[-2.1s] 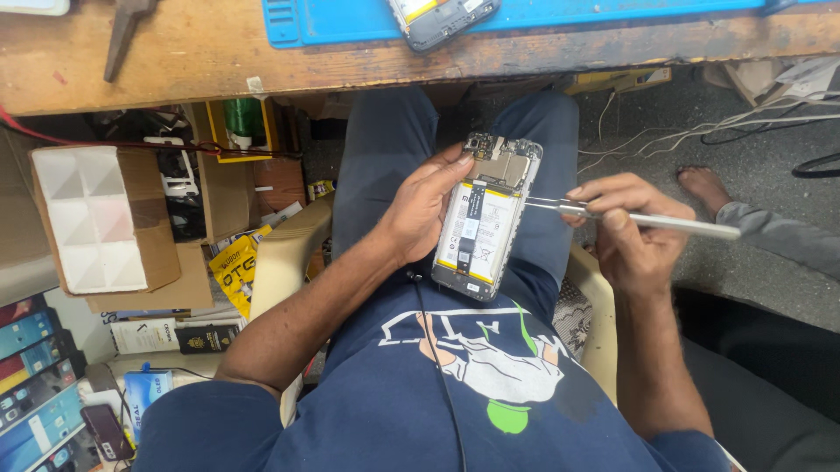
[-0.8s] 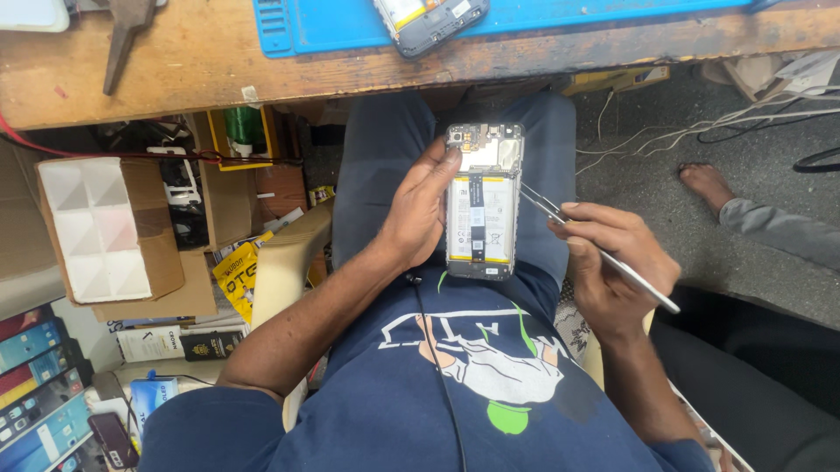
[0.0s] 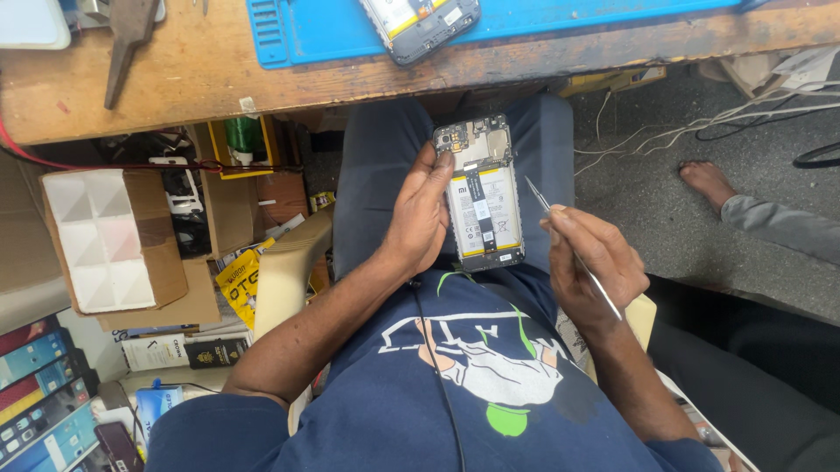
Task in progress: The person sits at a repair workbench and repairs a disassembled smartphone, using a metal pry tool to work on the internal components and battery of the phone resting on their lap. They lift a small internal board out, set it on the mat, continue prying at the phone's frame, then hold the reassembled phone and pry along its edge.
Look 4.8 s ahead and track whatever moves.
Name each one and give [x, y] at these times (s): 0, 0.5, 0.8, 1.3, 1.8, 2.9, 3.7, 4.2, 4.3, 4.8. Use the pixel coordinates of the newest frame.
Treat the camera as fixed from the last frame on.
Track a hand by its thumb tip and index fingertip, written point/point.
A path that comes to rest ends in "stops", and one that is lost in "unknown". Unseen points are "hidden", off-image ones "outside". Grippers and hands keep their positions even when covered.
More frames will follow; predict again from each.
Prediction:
opened smartphone with exposed battery: [479, 193] [483, 201] [483, 207] [483, 214] [480, 217] [483, 218] [485, 225] [478, 216] stops
metal tweezers: [575, 249] [607, 164] [570, 169] [563, 172] [577, 175] [566, 188] [547, 177] [530, 188] stops
left hand: [445, 158]/[465, 141] [464, 163]/[481, 151] [467, 168]/[487, 158] [468, 170]/[492, 166] [466, 172]/[487, 166] [475, 178]/[495, 179] [490, 192]/[499, 188] [474, 181]/[488, 180] [474, 182]/[490, 181] [481, 211]/[486, 176]
right hand: [553, 225]/[555, 213] [590, 164]/[580, 149] [522, 168]/[524, 153] [522, 180]/[519, 166] [527, 185]/[530, 171] [526, 182]/[526, 169] [507, 174]/[509, 178] [488, 206]/[507, 158] [482, 206]/[506, 159] [491, 194]/[499, 166]

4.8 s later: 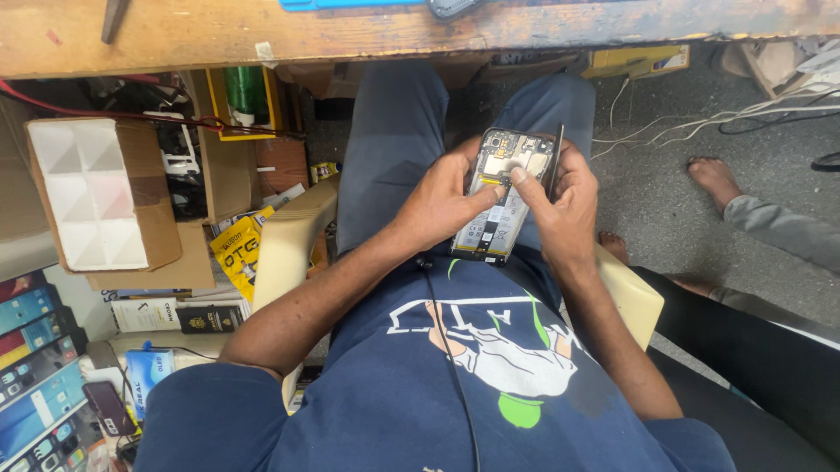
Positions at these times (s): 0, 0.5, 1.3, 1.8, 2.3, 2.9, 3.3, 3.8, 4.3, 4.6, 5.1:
left hand: [505, 191]/[514, 154] [501, 191]/[510, 158] [503, 188]/[514, 161] [497, 185]/[501, 163] [500, 172]/[506, 155] stops
right hand: [516, 174]/[527, 144] [512, 172]/[536, 137] [515, 174]/[540, 137] [515, 176]/[536, 141] [524, 183]/[527, 155] [518, 179]/[516, 164] [520, 177]/[517, 160] [513, 178]/[512, 163] [515, 180]/[514, 163] [512, 180]/[512, 168] [549, 171]/[556, 133]

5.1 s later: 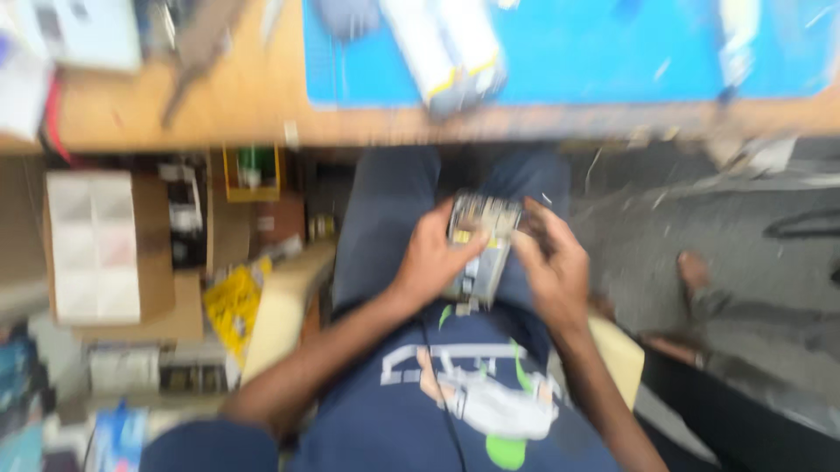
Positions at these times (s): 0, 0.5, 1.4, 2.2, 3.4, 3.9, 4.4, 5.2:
opened smartphone with exposed battery: [480, 249] [478, 246] [487, 252] [492, 314] [581, 270] [589, 285] [555, 285] [516, 272]
metal tweezers: [541, 236] [552, 180] [577, 53] stops
white charging cable: hidden hidden hidden [725, 262] [675, 252] [664, 249] [612, 267] [625, 373]
left hand: [485, 230]/[485, 215] [444, 199]/[472, 197] [488, 273]/[513, 195] [471, 322]/[517, 250] [532, 247]/[652, 232] [534, 260]/[662, 247] [495, 257]/[628, 253] [465, 250]/[552, 245]

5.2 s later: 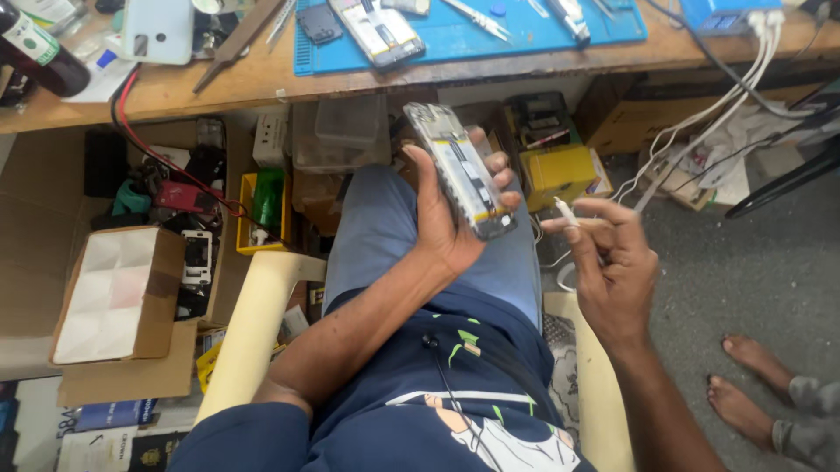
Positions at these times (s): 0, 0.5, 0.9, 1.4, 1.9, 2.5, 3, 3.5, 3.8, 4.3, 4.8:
opened smartphone with exposed battery: [458, 170] [434, 165] [430, 164] [425, 160] [417, 157] [421, 158] [448, 163] [497, 181] [511, 198] [524, 210] [529, 217]
white charging cable: [584, 243] [543, 255] [526, 252] [521, 253] [523, 258] [531, 274] [531, 270] [533, 305] [531, 326] stops
left hand: [408, 150]/[482, 134] [373, 150]/[452, 121] [368, 149]/[449, 120] [361, 149]/[441, 111] [351, 157]/[434, 104] [361, 165]/[441, 111] [392, 157]/[474, 109] [472, 136]/[496, 123] [513, 166]/[521, 149] [528, 182]/[534, 166] [531, 184]/[539, 182]
right hand: [571, 227]/[574, 208] [512, 239]/[518, 218] [495, 233]/[502, 217] [498, 231]/[489, 216] [499, 230]/[488, 221] [504, 232]/[493, 228] [515, 223]/[529, 191] [529, 219]/[528, 202] [548, 191]/[544, 173] [540, 186]/[548, 179] [549, 175]/[553, 170]

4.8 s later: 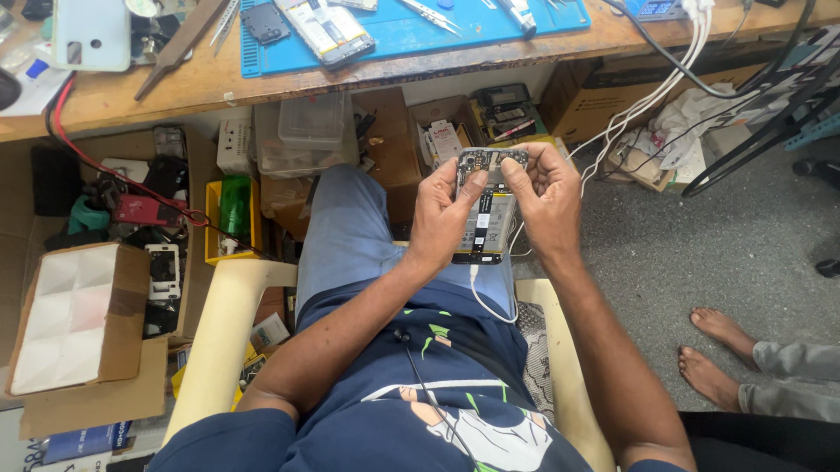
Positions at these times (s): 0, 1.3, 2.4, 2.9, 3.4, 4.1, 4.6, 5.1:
opened smartphone with exposed battery: [487, 206] [477, 167] [518, 148] [525, 148] [514, 149] [504, 144] [518, 138] [519, 145]
white charging cable: [492, 313] [573, 242] [540, 268] [545, 268] [535, 268] [530, 265] [535, 258] [537, 262]
left hand: [485, 174]/[494, 171] [445, 140]/[456, 124] [503, 95]/[527, 88] [481, 102]/[525, 92] [484, 114]/[545, 122] [475, 106]/[517, 100] [522, 85]/[524, 80] [525, 93]/[524, 93]
right hand: [503, 164]/[507, 158] [484, 223]/[489, 158] [522, 168]/[518, 153] [532, 166]/[527, 150] [524, 167]/[517, 152] [503, 184]/[498, 170] [510, 177]/[506, 163] [518, 168]/[514, 153]

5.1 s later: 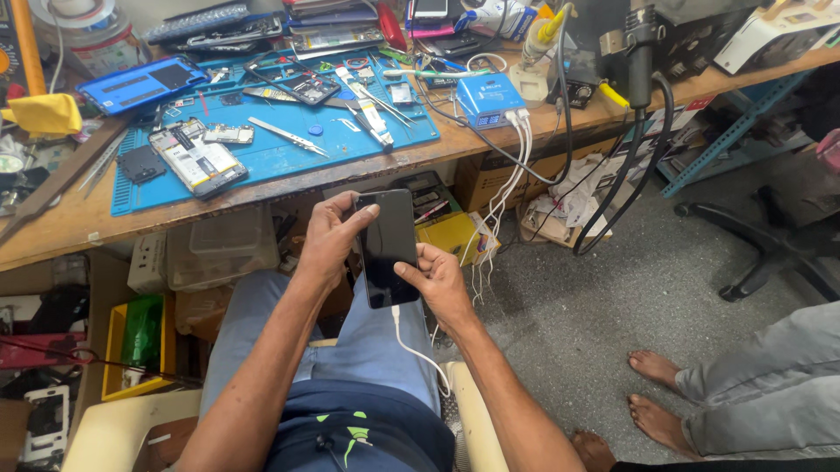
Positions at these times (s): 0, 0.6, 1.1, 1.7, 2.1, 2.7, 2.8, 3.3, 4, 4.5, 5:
opened smartphone with exposed battery: [388, 248] [384, 256] [386, 267] [397, 275] [389, 269] [381, 263] [379, 263] [377, 258] [370, 264] [365, 270] [356, 289]
white charging cable: [424, 358] [420, 355] [424, 351] [427, 342] [427, 345] [429, 348] [428, 348] [423, 348] [472, 316] [488, 306] [446, 278]
left hand: [379, 206]/[380, 204] [386, 216]/[378, 215] [390, 234]/[382, 225] [394, 249]/[392, 240] [380, 235]/[378, 226] [367, 224]/[369, 217] [367, 224]/[367, 219] [370, 218]/[367, 212] [340, 271]/[337, 257] [330, 292]/[326, 279] [337, 289]/[328, 275]
right hand: [395, 267]/[392, 253] [393, 265]/[392, 248] [397, 263]/[397, 246] [411, 257]/[412, 244] [394, 270]/[396, 249] [384, 280]/[403, 281] [385, 282]/[402, 283] [388, 281]/[386, 266] [402, 280]/[391, 264] [401, 285]/[385, 275] [376, 302]/[370, 285]

